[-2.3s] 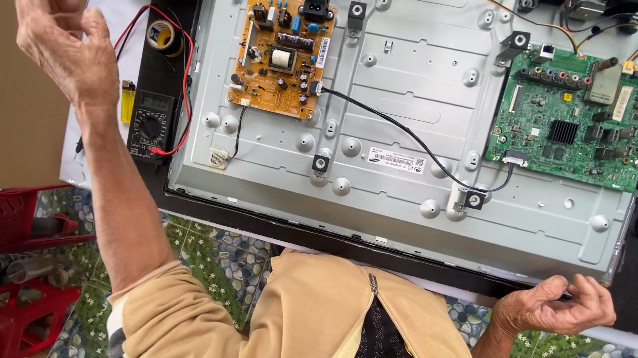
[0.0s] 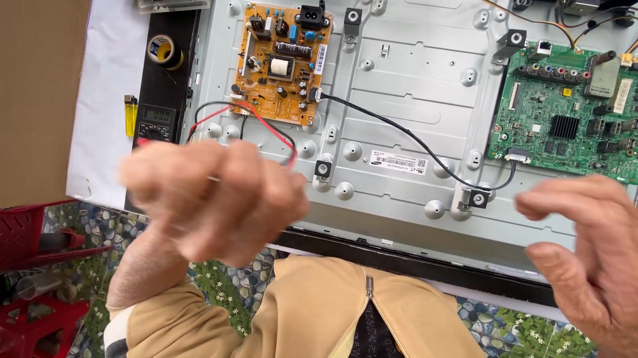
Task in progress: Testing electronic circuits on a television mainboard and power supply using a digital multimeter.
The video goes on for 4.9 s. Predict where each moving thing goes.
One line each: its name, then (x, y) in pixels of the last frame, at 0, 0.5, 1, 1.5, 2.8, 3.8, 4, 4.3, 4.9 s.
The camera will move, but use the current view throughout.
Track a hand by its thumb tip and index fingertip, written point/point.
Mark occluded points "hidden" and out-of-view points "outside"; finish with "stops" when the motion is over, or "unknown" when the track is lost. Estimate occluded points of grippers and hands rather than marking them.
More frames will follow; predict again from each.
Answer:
black digital multimeter: (155, 130) (155, 130) (155, 130) (153, 127) (346, 182) (407, 194) (396, 186) (395, 191) (401, 202)
red and black test probes with leads: (148, 144) (319, 182) (527, 147) (576, 240) (587, 249) (469, 163) (520, 191) (464, 268) (450, 257)
left hand: (272, 174)/(261, 186) (410, 263)/(393, 268) (316, 263)/(337, 243) (168, 125)/(135, 101) (362, 202)/(338, 121) (393, 187)/(401, 164) (377, 170)/(390, 161) (367, 178)/(380, 161) (374, 192)/(383, 171)
right hand: (544, 246)/(529, 198) (387, 207)/(342, 156) (489, 191)/(457, 175) (588, 266)/(538, 229) (553, 271)/(540, 252) (449, 187)/(460, 164) (464, 188)/(483, 179) (439, 219)/(449, 216) (458, 210)/(450, 204)

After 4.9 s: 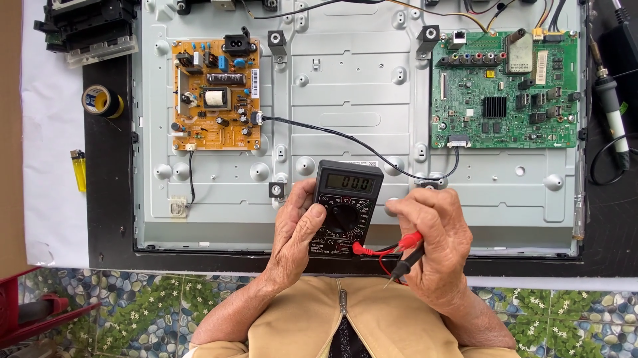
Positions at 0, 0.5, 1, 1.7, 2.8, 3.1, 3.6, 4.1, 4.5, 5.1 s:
black digital multimeter: (344, 212) (348, 212) (352, 213) (349, 210) (347, 206) (342, 205) (343, 198) (339, 191) stops
red and black test probes with leads: (410, 253) (351, 255) (356, 251) (352, 248) (345, 246) (343, 246) (338, 238) (334, 229) stops
left hand: (318, 207)/(329, 182) (318, 210)/(331, 187) (324, 210)/(335, 194) (320, 215)/(329, 197) (319, 212)/(327, 195) (311, 211)/(320, 199) (312, 204)/(319, 193) (308, 198)/(315, 184) (310, 196)/(319, 181) (307, 197)/(317, 186)
right hand: (399, 208)/(390, 204) (341, 216)/(361, 227) (344, 217)/(363, 232) (346, 214)/(364, 232) (349, 215)/(368, 235) (342, 217)/(366, 231) (345, 204)/(367, 230) (344, 205)/(360, 223) (340, 212)/(357, 222) (335, 206)/(359, 227)

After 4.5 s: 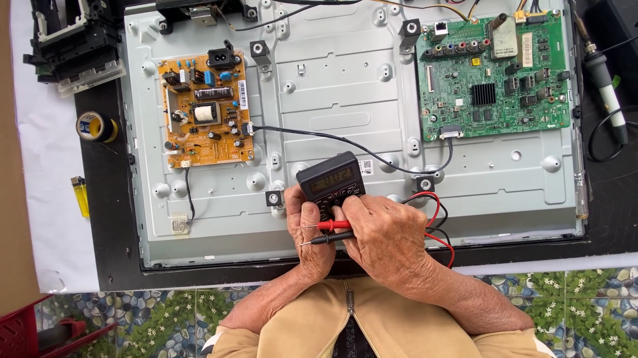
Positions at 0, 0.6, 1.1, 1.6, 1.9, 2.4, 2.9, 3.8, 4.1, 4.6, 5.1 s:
black digital multimeter: (336, 196) (334, 199) (335, 199) (340, 203) (349, 204) (354, 201) (353, 198) (345, 191) (343, 190) (337, 180) (340, 179)
red and black test probes with leads: (337, 231) (336, 236) (344, 239) (350, 249) (344, 251) (350, 244) (353, 243) (414, 213) (434, 202) (446, 184) (418, 133)
left hand: (308, 201)/(315, 186) (305, 203)/(313, 191) (305, 201)/(318, 189) (311, 201)/(320, 184) (320, 198)/(333, 184) (327, 192)/(342, 182) (327, 190)/(345, 182) (319, 181)/(336, 174) (316, 179)/(334, 172) (306, 170)/(323, 162) (314, 169)/(316, 140)
right hand: (338, 214)/(357, 223) (333, 209)/(359, 228) (341, 215)/(351, 211) (358, 216)/(345, 208) (362, 216)/(344, 211) (365, 210)/(344, 209) (361, 211)/(347, 207) (404, 188)/(402, 175) (416, 178)/(413, 171) (428, 172)/(427, 172) (414, 140)/(417, 148)

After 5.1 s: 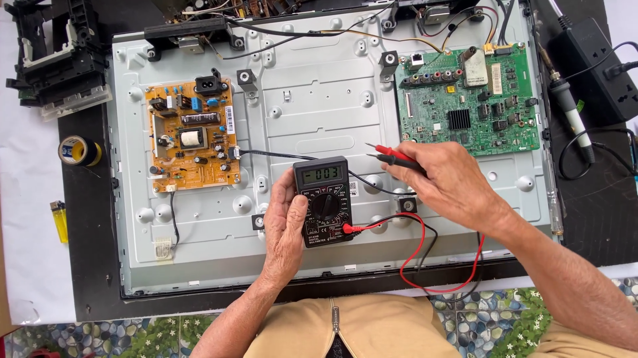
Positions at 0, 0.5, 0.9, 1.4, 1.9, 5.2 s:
black digital multimeter: (325, 203) (327, 201) (324, 191) (322, 106) (319, 111) (296, 121)
red and black test probes with leads: (399, 158) (374, 168) (387, 145) (386, 111) (367, 122) hidden
left hand: (299, 194)/(301, 165) (302, 193)/(297, 159) (299, 184)/(291, 148) (302, 93)/(292, 57) (302, 106)/(292, 73) unknown
right hand: (395, 164)/(398, 172) (372, 177)/(372, 173) (376, 150)/(376, 159) (368, 121)/(357, 125) (356, 133)/(349, 133) outside/(633, 63)

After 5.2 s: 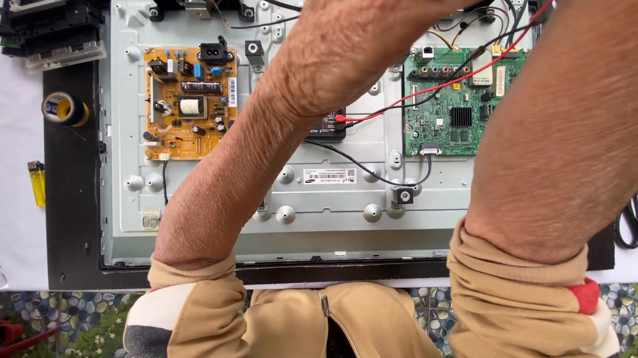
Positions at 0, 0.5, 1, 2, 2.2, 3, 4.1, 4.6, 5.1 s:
black digital multimeter: (327, 124) (327, 124) (327, 124) (327, 124) (318, 106) (315, 112) (310, 116) (305, 114) (303, 110)
red and black test probes with leads: hidden hidden outside (360, 114) (368, 104) (377, 119) (354, 129) (355, 117) (317, 135)

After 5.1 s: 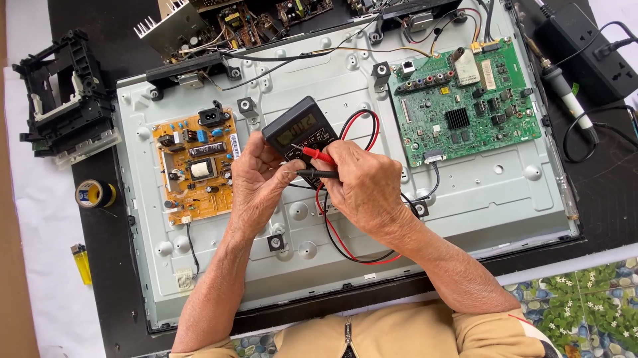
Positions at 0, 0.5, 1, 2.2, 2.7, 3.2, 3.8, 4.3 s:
red and black test probes with leads: (320, 165) (315, 170) (317, 175) (320, 178) stops
left hand: (304, 161)/(290, 137) (301, 165)/(288, 139) (308, 167)/(292, 138) (308, 165)/(295, 137) (310, 164)/(299, 137) (310, 163)/(300, 137) (312, 164)/(301, 140) (313, 166)/(302, 142)

